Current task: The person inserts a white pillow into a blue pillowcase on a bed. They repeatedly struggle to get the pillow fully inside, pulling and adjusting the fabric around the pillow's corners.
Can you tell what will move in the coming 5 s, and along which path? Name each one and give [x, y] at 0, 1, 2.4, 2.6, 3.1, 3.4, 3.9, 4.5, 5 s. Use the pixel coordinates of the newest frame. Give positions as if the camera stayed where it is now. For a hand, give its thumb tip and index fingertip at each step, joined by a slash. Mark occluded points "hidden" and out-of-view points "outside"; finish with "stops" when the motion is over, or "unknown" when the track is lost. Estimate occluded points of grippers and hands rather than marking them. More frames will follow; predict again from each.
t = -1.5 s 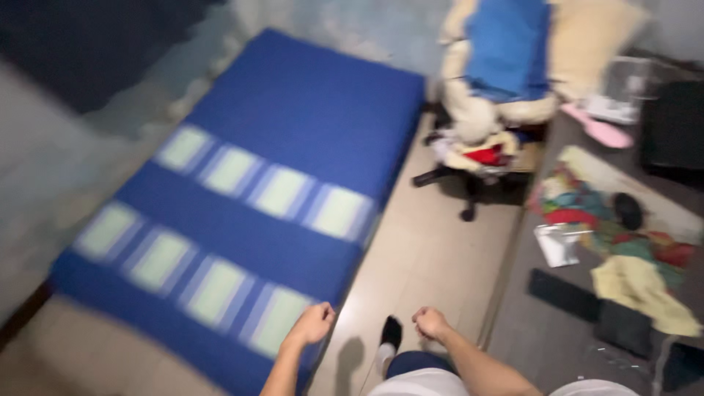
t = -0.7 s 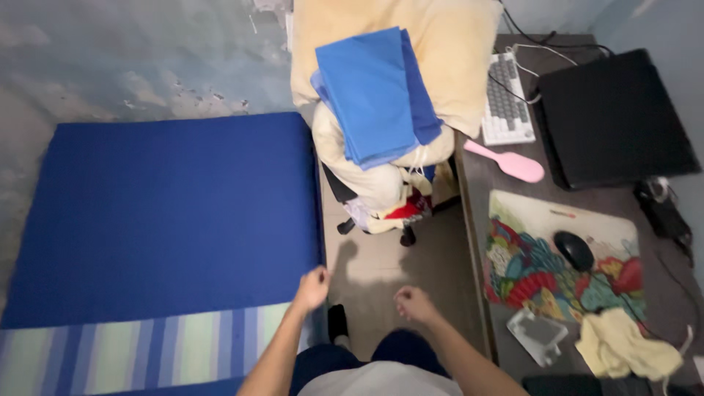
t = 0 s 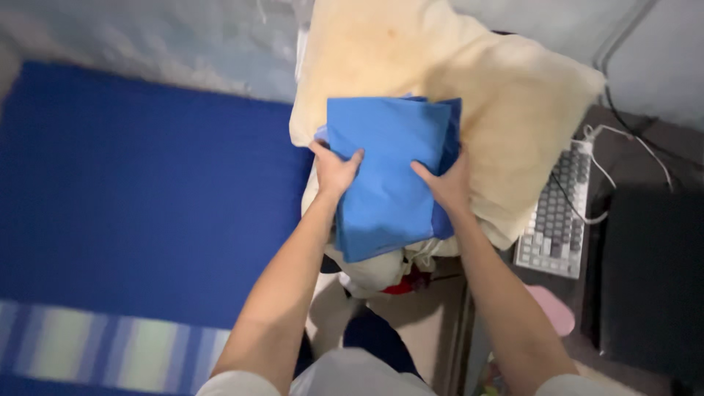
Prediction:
yellowed white pillow: [468, 88] [468, 88] [468, 88] [468, 88] [417, 82] [414, 76] [311, 113] outside outside
light blue pillowcase: [387, 174] outside outside stops
navy drawstring cover: [447, 176] hidden outside stops
left hand: [360, 150]/[319, 138] outside outside [194, 366]/[196, 363] [349, 71]/[319, 58] [359, 45]/[337, 33] [157, 221]/[101, 194] outside outside
right hand: [414, 164]/[456, 139] outside outside [254, 339]/[254, 334] [409, 51]/[428, 6] [384, 55]/[385, 41] [299, 164]/[302, 160] outside outside

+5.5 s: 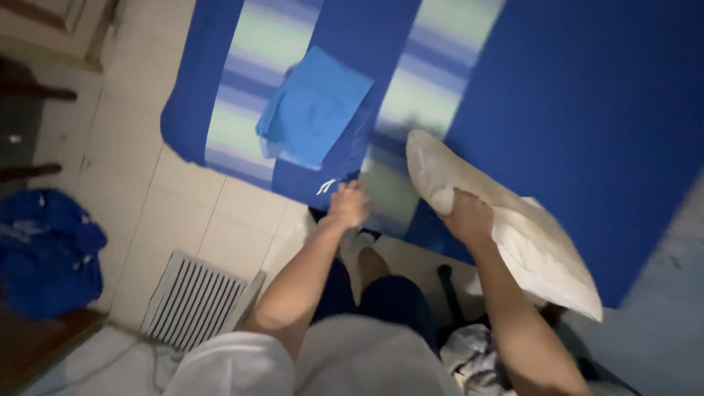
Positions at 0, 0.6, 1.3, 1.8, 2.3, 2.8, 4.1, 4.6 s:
yellowed white pillow: [508, 225] [474, 189] [485, 211] stops
light blue pillowcase: [316, 108] [350, 119] [334, 125] [392, 212] [352, 212] [272, 157] [306, 123] [306, 123]
light blue drawstring cover: hidden hidden hidden [433, 266] [494, 228] [620, 176] [426, 138] [468, 316]
left hand: [370, 208]/[365, 188] [327, 133]/[322, 137] [338, 142]/[333, 143] [421, 297]/[397, 277] [278, 235]/[267, 212] [232, 168]/[215, 156] [375, 210]/[379, 161] [511, 282]/[501, 252]
right hand: [438, 213]/[452, 197] [417, 173]/[426, 162] [388, 154]/[384, 136] [411, 212]/[400, 197] [552, 218]/[547, 195] [633, 166]/[618, 152] [456, 131]/[442, 132] [548, 290]/[574, 246]

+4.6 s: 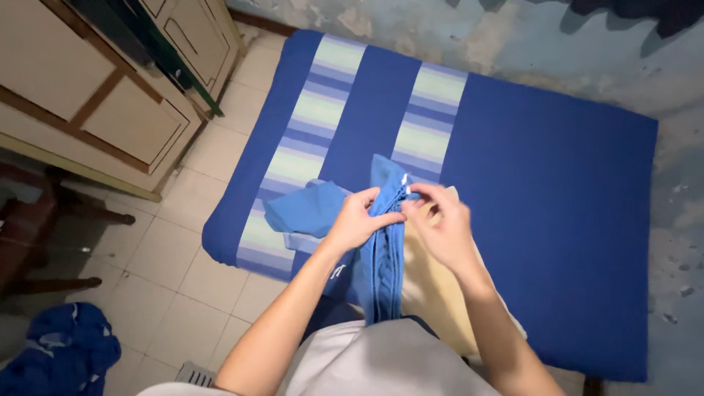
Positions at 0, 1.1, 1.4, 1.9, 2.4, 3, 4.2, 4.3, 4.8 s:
light blue pillowcase: [306, 209] [306, 209] [306, 209] [306, 209] [306, 209] [306, 209] [337, 198] [351, 191] [390, 237]
light blue drawstring cover: [385, 236] [364, 236] [349, 244] [367, 210] [358, 226] [447, 203] [396, 157] stops
left hand: [401, 218]/[395, 207] [282, 222]/[298, 215] [304, 213]/[322, 209] [345, 239]/[340, 229] [393, 212]/[392, 210] [314, 233]/[301, 211] [338, 212]/[344, 201] [342, 210]/[352, 196] [386, 227]/[399, 192]
right hand: [406, 206]/[412, 188] [430, 206]/[421, 199] [369, 244]/[370, 198] [376, 185]/[369, 178] [371, 241]/[382, 207] [465, 200]/[451, 194] [349, 198]/[347, 193] [355, 196]/[357, 187] [392, 221]/[392, 223]

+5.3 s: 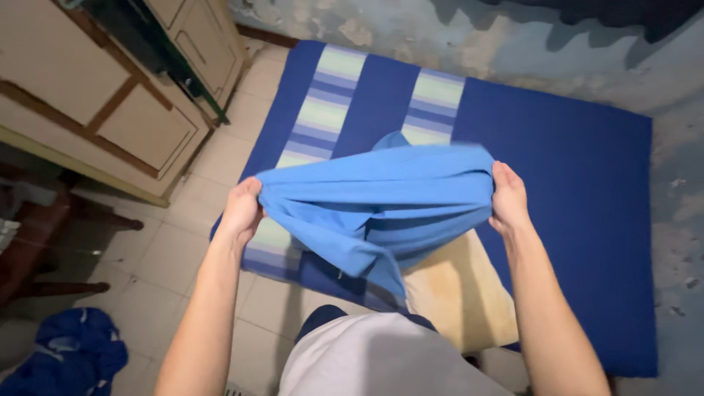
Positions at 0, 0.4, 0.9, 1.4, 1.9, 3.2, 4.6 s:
yellowed white pillow: [462, 284] [462, 284] [462, 284] [462, 284] [462, 284] [462, 284] [453, 240]
light blue pillowcase: [380, 204] [358, 192] [300, 201] [268, 212] [319, 215] [374, 219] [366, 217]
left hand: [261, 177]/[276, 178] [245, 162]/[257, 159] [313, 156]/[306, 179] [273, 165]/[269, 185] [258, 171]/[218, 157] [356, 203]/[352, 204] [361, 221]/[356, 221]
right hand: [498, 162]/[483, 162] [455, 155]/[453, 150] [338, 189]/[347, 152] [288, 193]/[288, 165] [355, 181]/[346, 181] [426, 242]/[430, 236] [415, 220]/[428, 198]

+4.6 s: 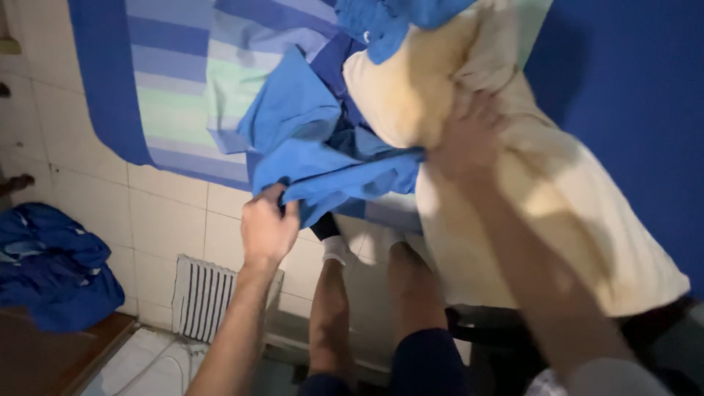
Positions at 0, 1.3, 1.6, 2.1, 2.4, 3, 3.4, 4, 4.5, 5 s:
yellowed white pillow: [512, 176] [557, 148] [566, 202] [576, 303] [492, 265] [482, 254] [478, 226] [516, 276] [502, 292] [490, 368]
light blue pillowcase: [319, 154] [210, 273] outside outside [273, 307] [284, 204] [274, 243] outside hidden hidden
left hand: [294, 193]/[289, 188] [162, 203]/[182, 186] unknown
right hand: [432, 137]/[466, 87] [585, 287]/[675, 239] outside outside outside [396, 293]/[391, 261] [390, 295]/[386, 259] outside outside unknown

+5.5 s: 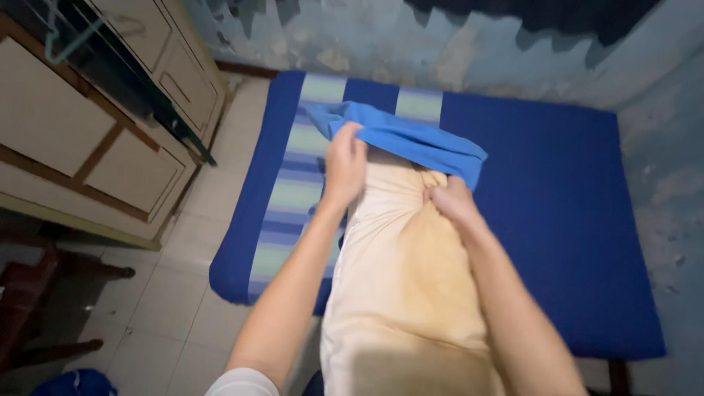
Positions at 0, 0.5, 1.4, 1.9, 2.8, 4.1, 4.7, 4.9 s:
yellowed white pillow: [407, 275] [397, 298] [386, 326] [392, 350] [411, 295] [435, 248] [439, 249] [445, 256]
light blue pillowcase: [401, 137] [407, 176] [379, 202] [401, 235] [438, 181] [453, 57] [439, 95] [436, 110]
left hand: [360, 136]/[363, 128] [341, 168]/[337, 163] [368, 224]/[360, 226] [348, 253]/[344, 246] [363, 212]/[372, 218] [444, 87]/[443, 79] [495, 203]/[486, 195] [470, 211]/[459, 195]
right hand: [428, 197]/[427, 185] [426, 232]/[422, 209] [461, 222]/[467, 228] [457, 279]/[463, 284] [505, 226]/[507, 237] [413, 173]/[457, 109] [407, 159]/[411, 139] [421, 159]/[423, 139]

